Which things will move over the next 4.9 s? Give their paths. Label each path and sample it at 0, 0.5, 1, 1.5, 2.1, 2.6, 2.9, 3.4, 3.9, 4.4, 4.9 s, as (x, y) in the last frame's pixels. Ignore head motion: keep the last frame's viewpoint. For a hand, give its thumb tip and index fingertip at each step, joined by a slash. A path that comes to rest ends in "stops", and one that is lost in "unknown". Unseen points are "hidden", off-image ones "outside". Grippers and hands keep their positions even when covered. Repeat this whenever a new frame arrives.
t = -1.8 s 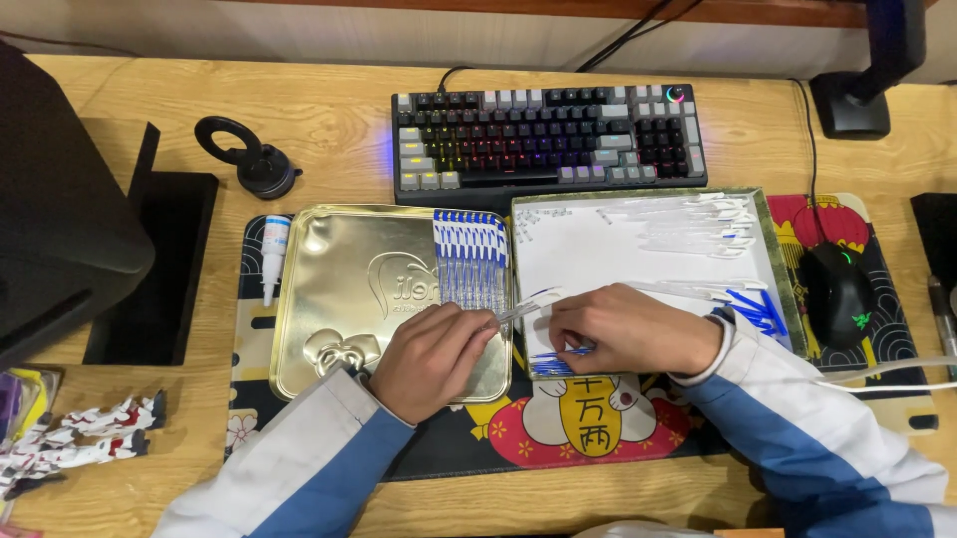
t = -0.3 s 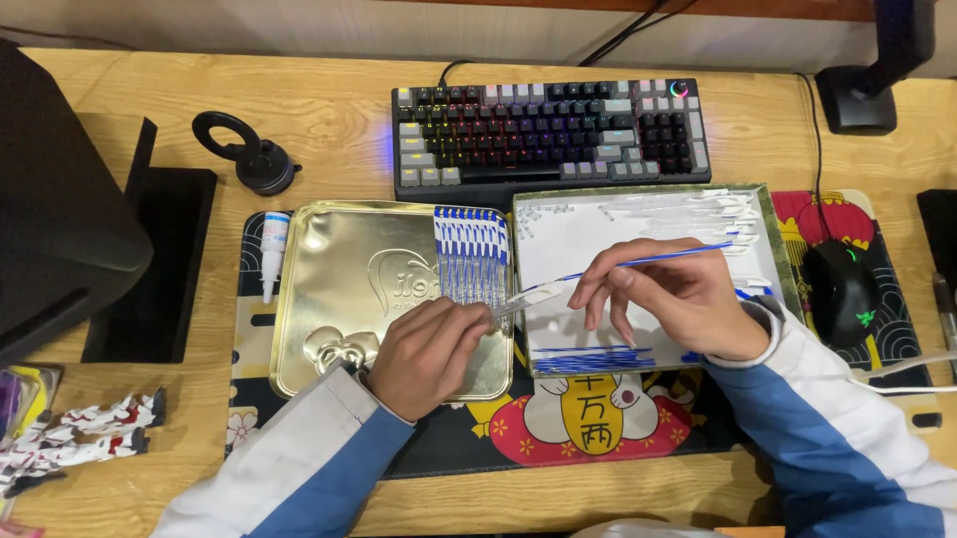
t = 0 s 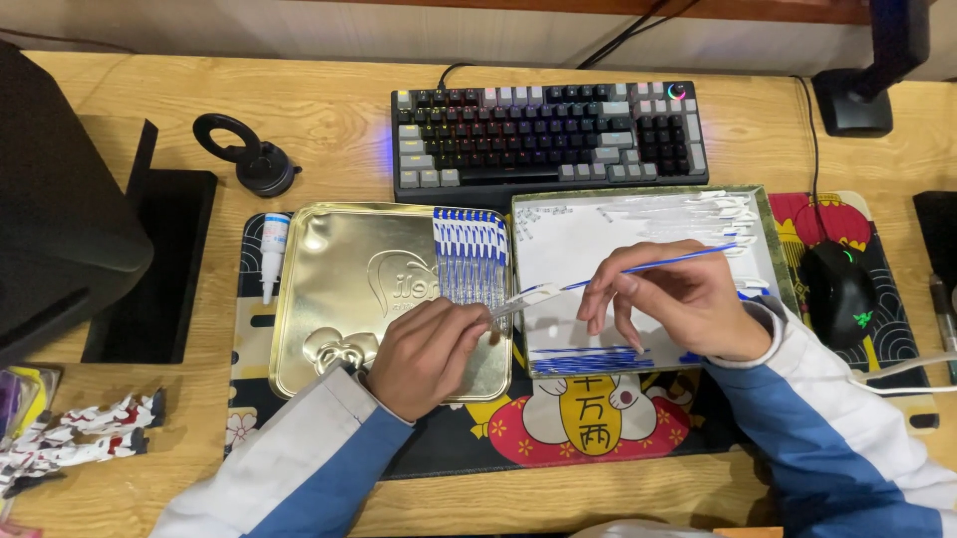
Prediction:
clear pen barrel with white clip: (517, 302) (515, 309) (514, 310) (513, 314) (517, 313) (521, 313) (521, 315) (525, 315) (531, 321) (536, 333) (547, 343)
blue ink refill: (652, 265) (546, 301) (499, 316) (500, 320) (504, 318) (507, 318) (509, 319) (511, 319) (518, 324) (523, 334) (533, 344)
blue pen plunger: hidden hidden (706, 354) (719, 337) (618, 275) (589, 298) (607, 303) (608, 300) (609, 308) (619, 321) (620, 341)
left hand: (480, 328)/(489, 320) (486, 333)/(488, 320) (491, 333)/(493, 320) (491, 334)/(496, 322) (492, 331)/(503, 316) (490, 333)/(506, 314) (491, 335)/(506, 317) (491, 333)/(506, 317) (493, 335)/(508, 321) (496, 344)/(516, 323) (500, 352)/(523, 331)
right hand: (615, 278)/(592, 291) (611, 366)/(566, 300) (721, 350)/(713, 342) (727, 347)/(726, 342) (610, 302)/(573, 283) (602, 306)/(560, 292) (591, 321)/(573, 311) (592, 314)/(575, 302) (589, 322)/(569, 309) (604, 336)/(571, 324) (616, 365)/(547, 327)

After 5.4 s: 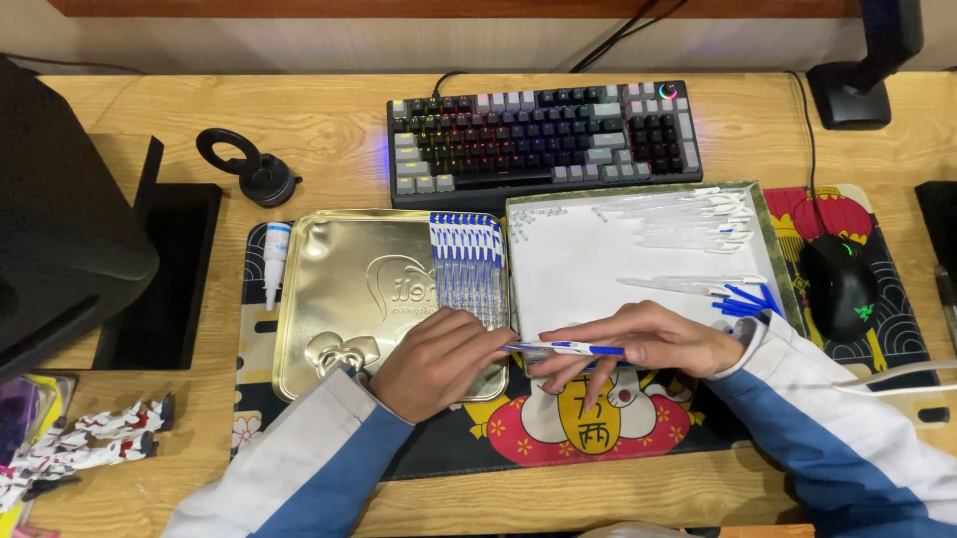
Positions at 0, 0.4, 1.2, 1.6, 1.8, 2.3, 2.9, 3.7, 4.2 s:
clear pen barrel with white clip: (538, 347) (538, 347) (539, 347) (537, 349) (536, 341) (537, 344) (538, 347) (420, 271) (428, 270)
blue pen plunger: (606, 350) (595, 347) (606, 346) (608, 348) (594, 336) (594, 340) (602, 344) (428, 221) (425, 219)
left hand: (499, 355)/(519, 331) (501, 356)/(521, 334) (501, 358)/(523, 331) (504, 357)/(523, 332) (501, 352)/(515, 328) (500, 352)/(518, 329) (507, 357)/(521, 336) (418, 294)/(404, 255) (443, 292)/(418, 259)
right hand: (633, 355)/(543, 341) (597, 348)/(553, 342) (569, 354)/(547, 341) (567, 356)/(536, 339) (597, 340)/(543, 327) (589, 351)/(544, 335) (570, 359)/(540, 338) (577, 319)/(544, 288) (588, 284)/(563, 276)

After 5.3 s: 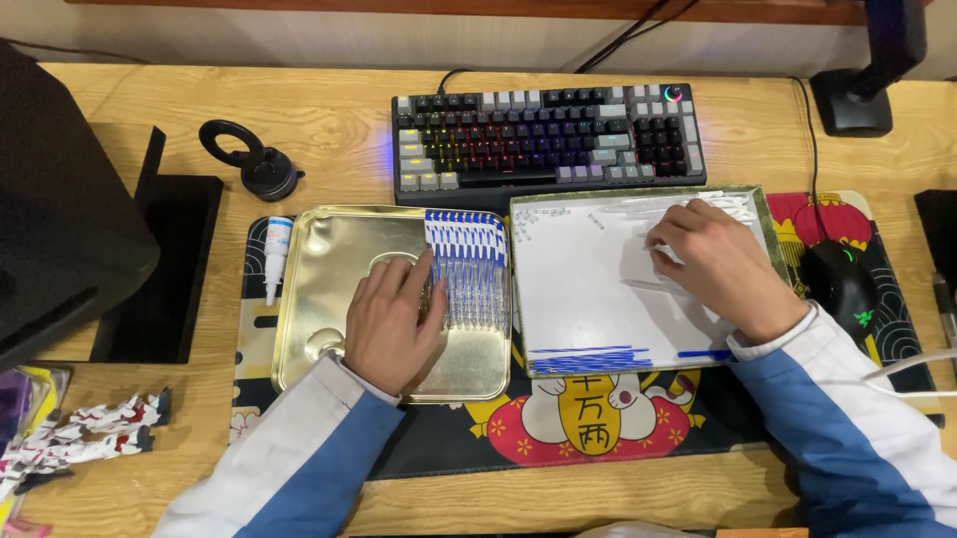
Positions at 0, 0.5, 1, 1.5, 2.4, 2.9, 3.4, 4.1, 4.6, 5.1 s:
clear pen barrel with white clip: (680, 248) (676, 254) (625, 275) (524, 320) (516, 283) (512, 280) (510, 281) (512, 298) (521, 302) (524, 292)
small metal spring: (595, 221) (595, 221) (595, 221) (595, 221) hidden hidden (560, 263) hidden hidden hidden
blue ink refill: hidden hidden hidden hidden hidden hidden hidden hidden (586, 348) (635, 327)
left hand: (439, 286)/(430, 252) (437, 284)/(427, 249) (440, 286)/(432, 251) (497, 339)/(514, 320) (476, 312)/(483, 295) (472, 311)/(480, 292) (466, 313)/(477, 292) (473, 317)/(486, 298) stops
right hand: (657, 252)/(657, 244) (645, 253)/(651, 242) (608, 278)/(583, 268) (529, 329)/(515, 323) (549, 298)/(538, 291) (552, 292)/(551, 286) (569, 256)/(571, 249) (548, 362)/(547, 341) (549, 350)/(570, 352) (602, 309)/(590, 305)

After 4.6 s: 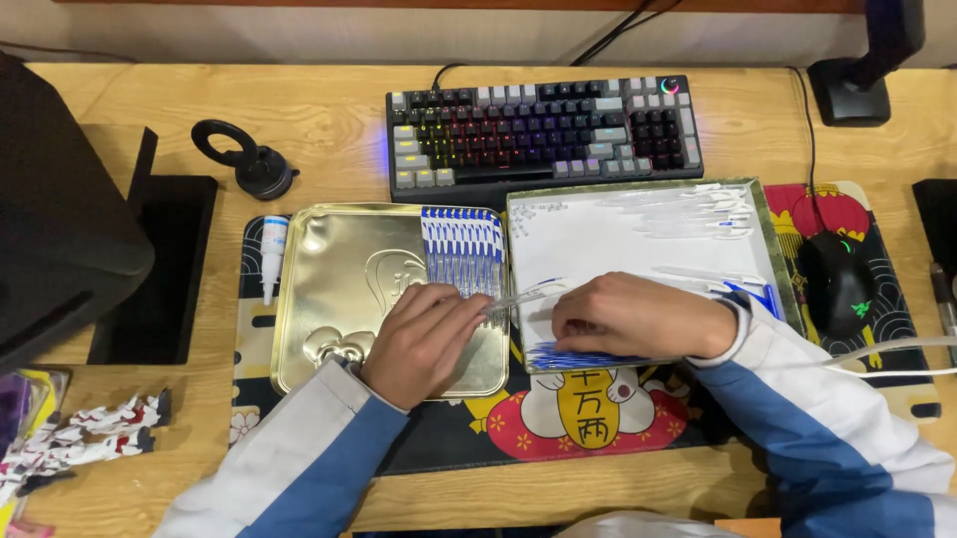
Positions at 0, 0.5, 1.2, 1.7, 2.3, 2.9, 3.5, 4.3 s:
blue ink refill: (586, 344) (635, 324) (633, 265) (504, 302) (506, 304) stops
blue pen plunger: hidden hidden hidden hidden hidden hidden (726, 330) (615, 312)
right hand: (549, 346)/(570, 348) (601, 305)/(589, 302) (592, 282)/(564, 290) (661, 333)/(650, 321) (692, 338)/(703, 349) (692, 346)/(697, 350) (725, 346)/(728, 349) (633, 331)/(608, 323)

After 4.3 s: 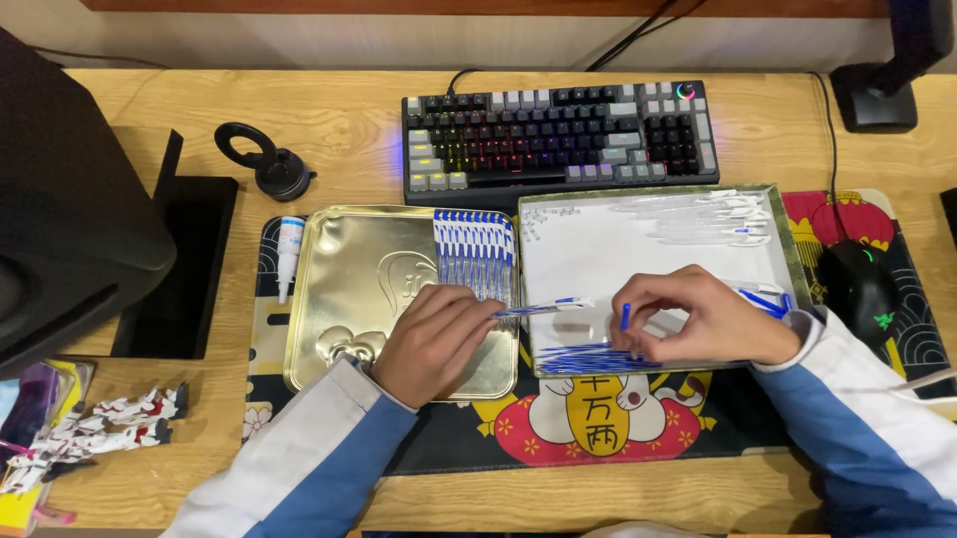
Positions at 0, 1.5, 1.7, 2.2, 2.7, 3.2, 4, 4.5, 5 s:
clear pen barrel with white clip: (541, 308) (542, 309) (543, 310) (543, 309) (543, 309) (541, 310) (543, 316) (550, 331) (539, 308)
blue ink refill: (520, 311) (521, 312) (520, 313) (520, 312) (521, 312) (520, 313) (524, 319) (529, 329) (518, 310)
blue pen plunger: (625, 317) (625, 297) (629, 290) (624, 291) (625, 290) (618, 289) (614, 308) (618, 335) (602, 299)
right hand: (643, 336)/(618, 328) (602, 306)/(587, 303) (608, 295)/(594, 295) (602, 297)/(592, 297) (605, 295)/(594, 295) (590, 303)/(586, 301) (591, 315)/(564, 310) (635, 346)/(564, 327) (619, 295)/(571, 292)

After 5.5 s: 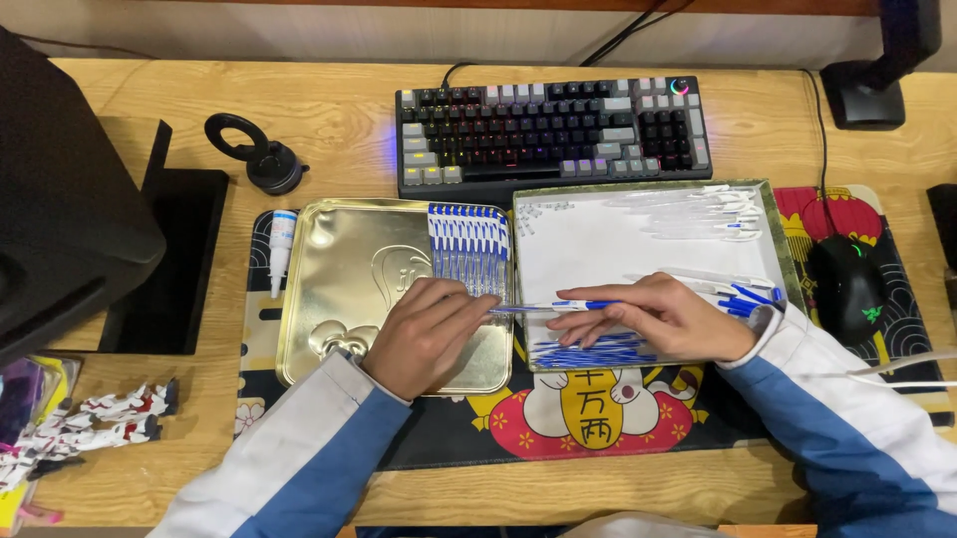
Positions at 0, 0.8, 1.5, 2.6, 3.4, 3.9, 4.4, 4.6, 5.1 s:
clear pen barrel with white clip: (537, 308) (535, 295) (550, 317) (525, 279) (533, 288) (533, 288) (536, 298) (535, 298) (544, 307)
blue ink refill: (517, 309) (514, 299) (529, 317) (506, 284) (513, 293) (513, 292) (517, 304) (515, 302) (524, 312)
blue pen plunger: (603, 305) (603, 284) (608, 314) (595, 268) (611, 276) (609, 278) (602, 280) (600, 285) (607, 291)
left hand: (482, 317)/(496, 301) (480, 310)/(493, 292) (493, 321)/(509, 304) (468, 300)/(481, 282) (475, 305)/(488, 287) (474, 304)/(486, 288) (486, 317)/(498, 300) (483, 313)/(497, 294) (498, 325)/(509, 306)
right hand: (605, 306)/(556, 294) (617, 280)/(595, 298) (597, 322)/(554, 306) (621, 273)/(593, 265) (626, 273)/(597, 273) (618, 280)/(594, 276) (613, 270)/(589, 277) (613, 276)/(589, 285) (609, 298)/(577, 288)

